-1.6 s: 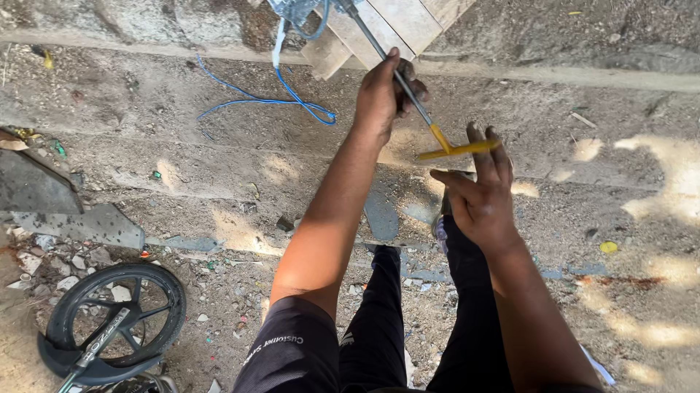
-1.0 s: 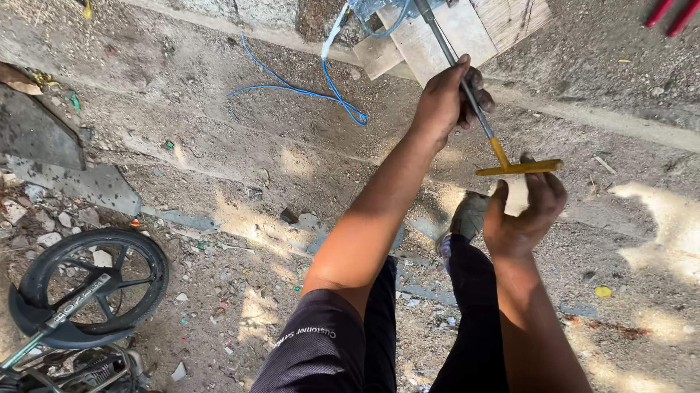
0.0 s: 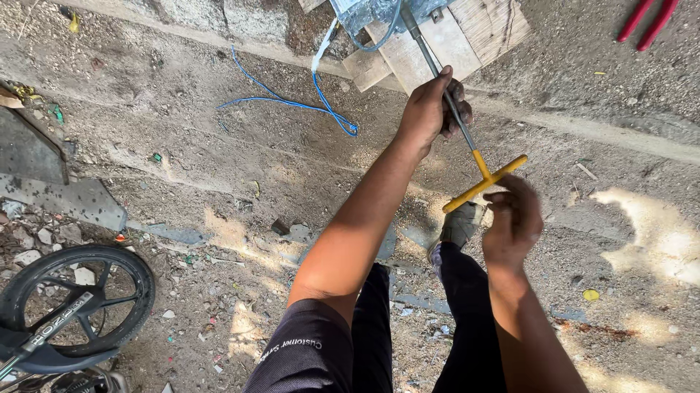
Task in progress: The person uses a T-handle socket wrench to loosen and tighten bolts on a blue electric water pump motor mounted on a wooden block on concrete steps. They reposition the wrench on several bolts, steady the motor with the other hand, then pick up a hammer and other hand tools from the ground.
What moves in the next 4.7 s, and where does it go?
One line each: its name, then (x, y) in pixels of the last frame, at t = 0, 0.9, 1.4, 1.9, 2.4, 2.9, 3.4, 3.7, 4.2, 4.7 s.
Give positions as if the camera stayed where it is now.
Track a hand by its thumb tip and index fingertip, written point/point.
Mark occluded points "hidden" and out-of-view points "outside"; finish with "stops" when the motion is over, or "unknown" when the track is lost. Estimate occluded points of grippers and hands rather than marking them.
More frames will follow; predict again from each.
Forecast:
yellow T-handle socket wrench: (468, 138) (468, 147) (467, 141) (465, 145) (474, 144) (484, 158) (585, 224) (588, 220) (580, 208) (519, 121)
long steel bolt: hidden hidden hidden hidden hidden (408, 29) (563, 101) outside outside outside
left hand: (446, 69)/(459, 97) (445, 75)/(459, 104) (439, 75)/(456, 104) (441, 75)/(457, 104) (443, 77)/(461, 98) (420, 43)/(431, 45) (566, 151)/(566, 162) outside (512, 104)/(492, 89) outside
right hand: (506, 190)/(501, 182) (482, 204)/(476, 183) (488, 189)/(485, 182) (485, 197)/(483, 175) (490, 186)/(468, 169) (498, 211)/(492, 194) (602, 272)/(596, 264) (605, 248)/(595, 240) (598, 249)/(587, 237) (536, 154)/(518, 162)

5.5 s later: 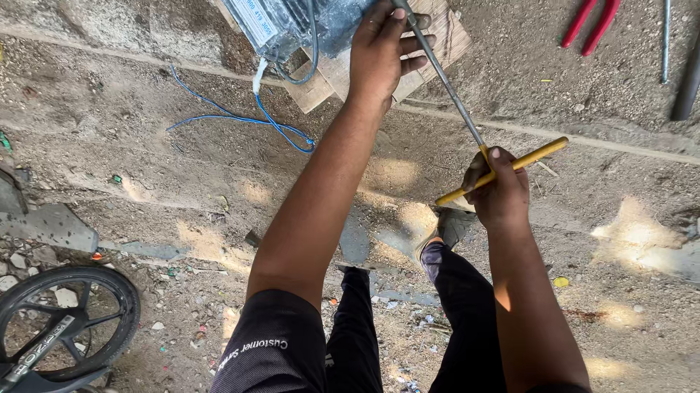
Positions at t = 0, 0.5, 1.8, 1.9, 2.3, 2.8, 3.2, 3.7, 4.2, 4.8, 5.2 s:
yellow T-handle socket wrench: (470, 126) (461, 128) (466, 127) (462, 130) (464, 130) (462, 126) (454, 128) (463, 125) stops
left hand: (398, 15)/outside (444, 63)/(446, 75) (444, 70)/(457, 90) (443, 70)/(457, 88) (443, 69)/(459, 86) (434, 61)/(452, 77) (428, 59)/(446, 76) (437, 62)/(456, 80) (434, 65)/(455, 85) (435, 64)/(450, 84) (437, 66)/(455, 89)
right hand: (498, 152)/(479, 165) (467, 164)/(477, 152) (487, 173)/(462, 161) (476, 177)/(482, 154) (504, 174)/(483, 150) (499, 188)/(476, 159) (501, 175)/(473, 169) (496, 176)/(480, 172) (488, 170)/(472, 171) (495, 175)/(493, 168) (492, 170)/(494, 160)

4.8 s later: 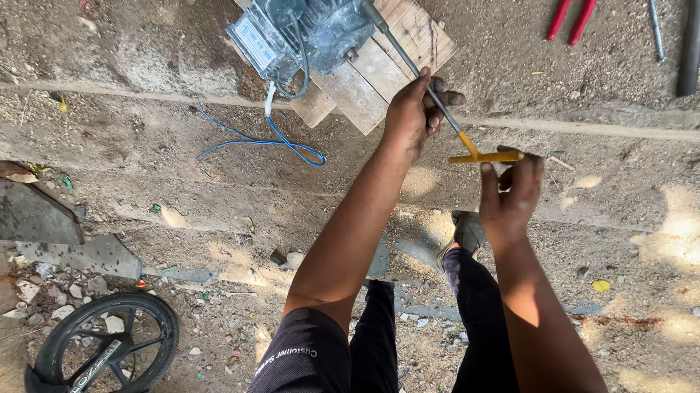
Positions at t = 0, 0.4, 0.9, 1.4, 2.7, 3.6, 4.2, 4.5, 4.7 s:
yellow T-handle socket wrench: (454, 124) (457, 125) (456, 126) (454, 128) (479, 128) (515, 121) (539, 172) (521, 179) (552, 167)
long steel bolt: hidden hidden hidden hidden hidden (364, 12) (576, 61) (643, 47) (681, 49)
left hand: (424, 70)/(442, 86) (426, 71)/(446, 90) (424, 72)/(445, 92) (426, 74)/(443, 94) (436, 75)/(456, 97) (358, 5)/outside (562, 101)/(567, 114) (695, 36)/(657, 59) (600, 114)/(598, 77)
right hand: (493, 166)/(492, 161) (490, 162)/(491, 153) (508, 155)/(505, 147) (517, 154)/(525, 148) (501, 163)/(499, 153) (548, 151)/(542, 148) (543, 174)/(535, 172) (539, 185)/(531, 185) (575, 178)/(565, 176)

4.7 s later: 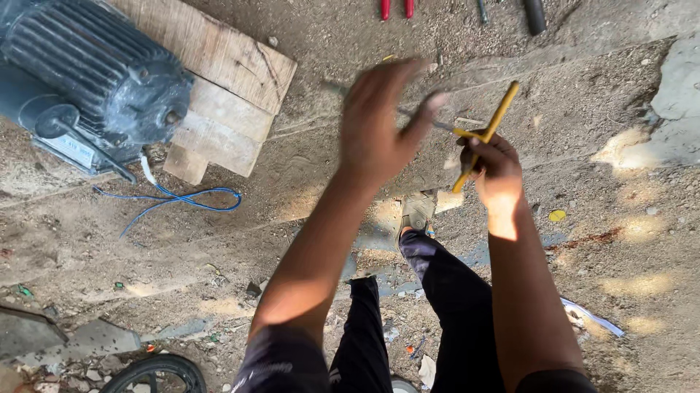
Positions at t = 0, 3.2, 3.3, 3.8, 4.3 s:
yellow T-handle socket wrench: (457, 132) (350, 101) hidden hidden hidden
steel ring spanner: hidden (235, 203) (235, 214) (211, 191) (178, 163)
right hand: (476, 140)/(466, 140) (240, 219)/(230, 210) (236, 222)/(234, 216) (210, 197)/(212, 179) (176, 165)/(177, 151)

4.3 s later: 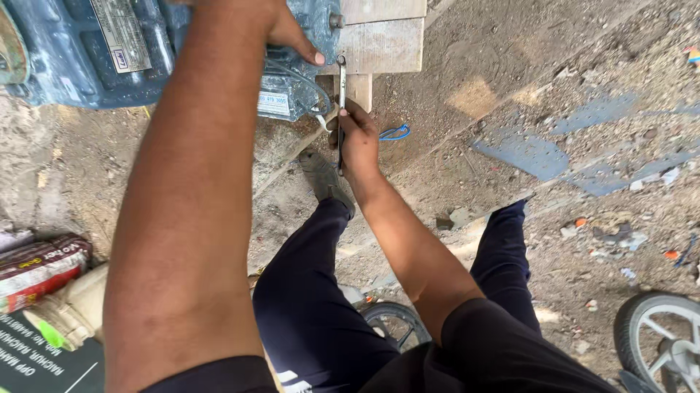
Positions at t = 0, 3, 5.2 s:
right hand: (342, 109)/(337, 96) (345, 107)/(334, 127) (338, 119)/(346, 131)

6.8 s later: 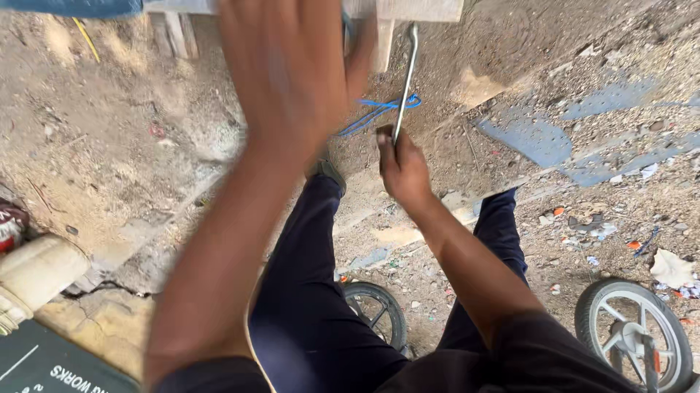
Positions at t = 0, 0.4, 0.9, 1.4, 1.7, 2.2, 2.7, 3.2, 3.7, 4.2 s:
steel ring spanner: (406, 87) (382, 106) (419, 51) (429, 23) (419, 22) (417, 22) (426, 76) (430, 17) (416, 20) (340, 33)
left hand: (367, 17)/outside (366, 50)/(380, 31) outside outside outside outside (428, 1)/outside outside outside outside
right hand: (382, 137)/(380, 135) (371, 171)/(391, 112) (386, 96)/(387, 64) (373, 63)/(385, 46) (371, 69)/(384, 66) (379, 91)/(383, 92) (401, 146)/(410, 144) (397, 82)/(414, 82) (380, 78)/(396, 91) (352, 49)/(366, 61)

